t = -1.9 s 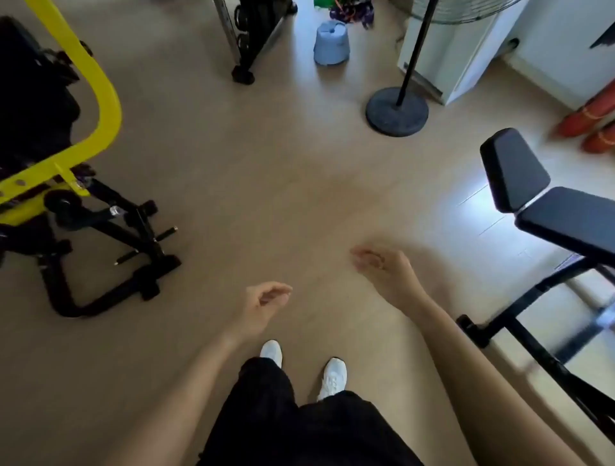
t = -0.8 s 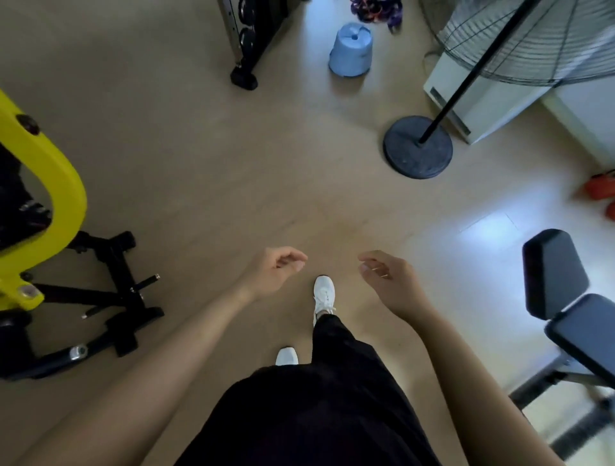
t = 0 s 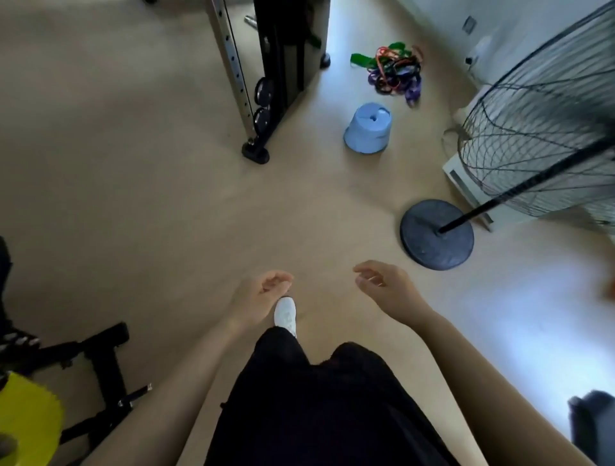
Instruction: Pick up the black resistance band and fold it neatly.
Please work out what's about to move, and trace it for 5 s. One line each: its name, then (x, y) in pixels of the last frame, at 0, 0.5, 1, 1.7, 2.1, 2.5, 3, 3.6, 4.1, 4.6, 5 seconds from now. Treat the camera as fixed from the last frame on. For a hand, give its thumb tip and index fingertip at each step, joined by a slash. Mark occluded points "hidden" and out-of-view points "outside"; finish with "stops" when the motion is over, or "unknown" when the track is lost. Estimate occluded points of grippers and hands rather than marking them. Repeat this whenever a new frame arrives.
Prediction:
black resistance band: (395, 75) (395, 75) (395, 75) (395, 75) (395, 75) (395, 75) (395, 75) (396, 77) (403, 60) (416, 29) (438, 0)
left hand: (285, 286)/(293, 283) (297, 144)/(302, 143) (319, 54)/(327, 49) outside outside outside outside (389, 76)/(392, 74) (400, 48)/(399, 44) outside outside
right hand: (359, 279)/(355, 273) (366, 152)/(362, 149) (378, 55)/(376, 56) outside outside outside outside (404, 79)/(404, 78) (418, 54)/(419, 52) outside outside

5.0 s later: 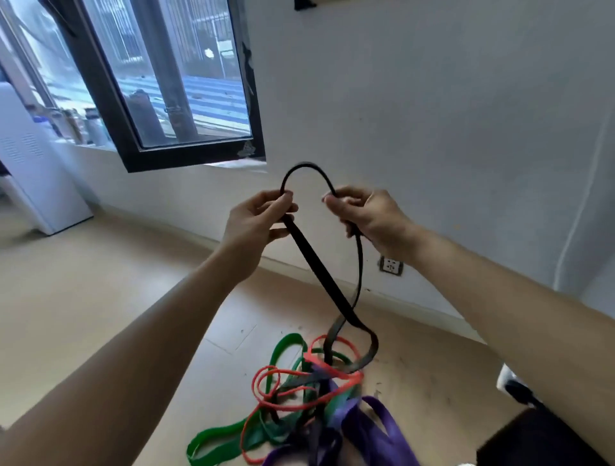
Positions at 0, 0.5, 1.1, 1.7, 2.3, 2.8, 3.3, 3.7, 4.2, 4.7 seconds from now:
black resistance band: (336, 293) (332, 309) (346, 326) (345, 316) (337, 307) (334, 298) (329, 268) (343, 275) (327, 287) (316, 242)
left hand: (287, 199)/(292, 199) (310, 230)/(311, 228) (319, 287)/(323, 268) (293, 269)/(302, 258) (312, 272)/(310, 268) (290, 251)/(295, 255) (273, 254)/(273, 265) (292, 248)/(302, 244) (299, 247)/(303, 244) (235, 234)/(239, 234)
right hand: (329, 200)/(327, 202) (321, 268)/(317, 264) (324, 283)/(319, 283) (336, 303)/(334, 300) (315, 273)/(305, 267) (328, 297)/(322, 290) (325, 229)/(321, 224) (324, 241)/(320, 242) (320, 291)/(320, 285) (328, 247)/(327, 247)

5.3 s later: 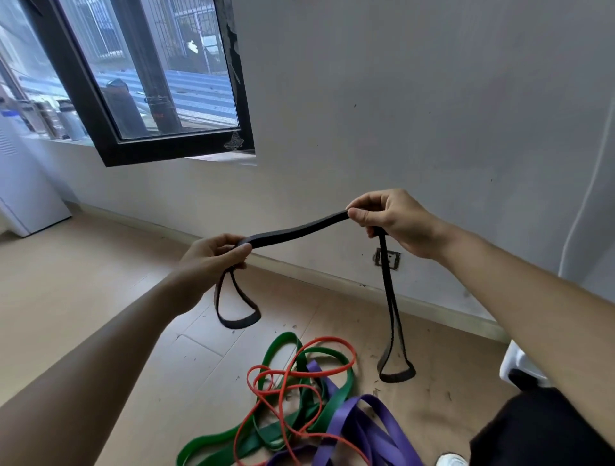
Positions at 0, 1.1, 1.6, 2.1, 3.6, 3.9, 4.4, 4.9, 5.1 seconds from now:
black resistance band: (317, 228) (296, 247) (307, 224) (307, 292) (309, 289) (302, 294) (314, 279) (328, 280) (330, 299)
left hand: (252, 249)/(253, 245) (285, 225)/(285, 220) (267, 245)/(262, 240) (307, 256)/(307, 247) (294, 230)/(297, 212) (285, 218)/(284, 199) (244, 211)/(248, 194) (233, 297)/(243, 280) (269, 304)/(277, 283)
right hand: (350, 215)/(348, 216) (324, 275)/(316, 266) (336, 229)/(330, 228) (315, 260)/(310, 238) (288, 282)/(280, 269) (280, 286)/(275, 273) (312, 285)/(300, 265) (334, 276)/(321, 261) (329, 281)/(318, 269)

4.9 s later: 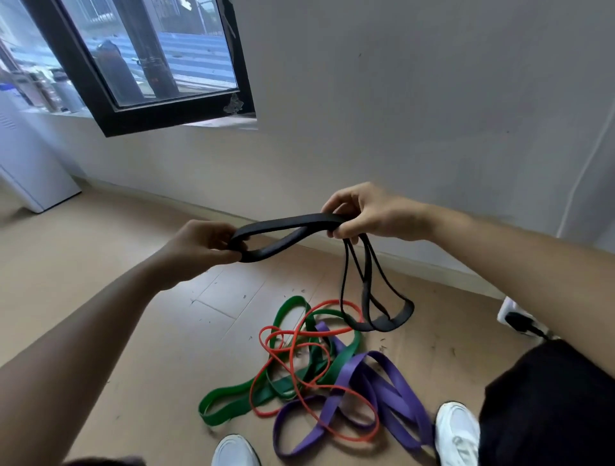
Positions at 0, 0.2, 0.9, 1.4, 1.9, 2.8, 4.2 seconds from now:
black resistance band: (332, 240) (334, 258) (312, 241) (320, 255) (318, 253) (305, 249) (313, 228)
left hand: (238, 259)/(247, 242) (273, 265)/(280, 244) (277, 225)/(283, 216) (286, 266)/(291, 254) (305, 241)/(301, 237) (295, 215)/(290, 213) (268, 181)/(272, 188)
right hand: (337, 235)/(324, 221) (332, 241)/(321, 229) (332, 252)/(327, 245) (325, 251)/(320, 246) (334, 264)/(321, 242) (309, 248)/(301, 236) (299, 238)/(310, 193)

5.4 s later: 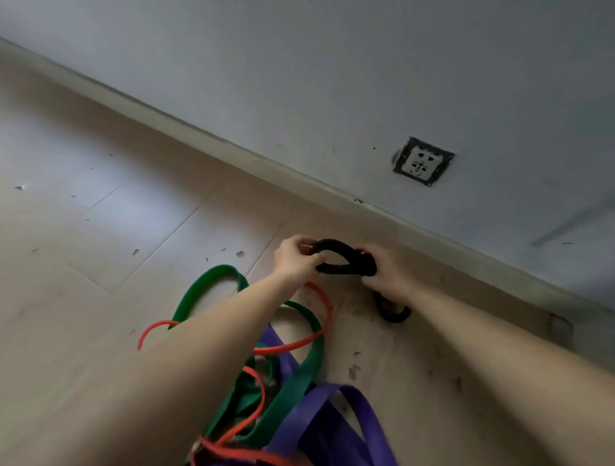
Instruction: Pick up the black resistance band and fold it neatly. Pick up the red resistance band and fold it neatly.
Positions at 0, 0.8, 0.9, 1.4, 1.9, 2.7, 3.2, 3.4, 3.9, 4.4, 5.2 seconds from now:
red resistance band: (245, 375) (245, 375) (245, 375) (237, 421) outside hidden hidden outside outside hidden hidden
left hand: (322, 256)/(315, 244) (248, 292)/(252, 282) (239, 323)/(237, 306) (203, 419)/(215, 392) outside unknown
right hand: (363, 280)/(354, 256) (330, 297)/(325, 259) (328, 324)/(311, 298) (311, 405)/(301, 395) outside unknown

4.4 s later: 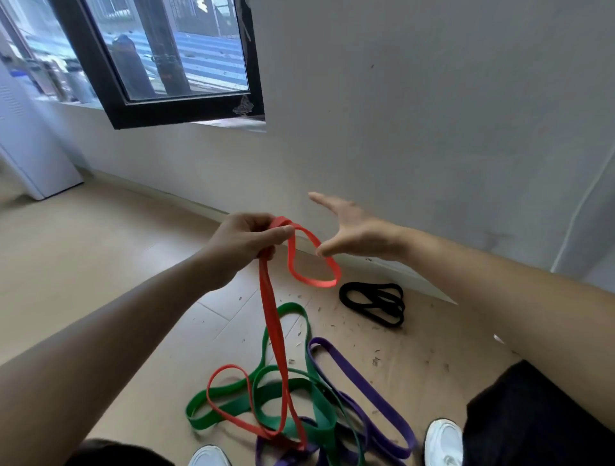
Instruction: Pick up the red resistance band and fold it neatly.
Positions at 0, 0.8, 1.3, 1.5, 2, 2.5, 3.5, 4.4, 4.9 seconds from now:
red resistance band: (271, 307) (286, 288) (292, 249) (281, 238) (297, 274) (295, 229) (317, 273) (322, 268) (341, 232)
left hand: (291, 230)/(292, 237) (289, 260)/(289, 262) (290, 230)/(305, 232) (275, 210)/(291, 208) (298, 209)/(305, 218) (281, 253)/(284, 256) (308, 205)/(311, 202) (309, 215)/(316, 215) (298, 267)/(303, 269)
right hand: (315, 253)/(310, 194) (319, 211)/(313, 210) (354, 171)/(348, 176) (357, 204)/(354, 205) (309, 219)/(307, 224) (342, 162)/(338, 180) (311, 205)/(315, 214) (317, 215)/(325, 221) (358, 165)/(359, 181)

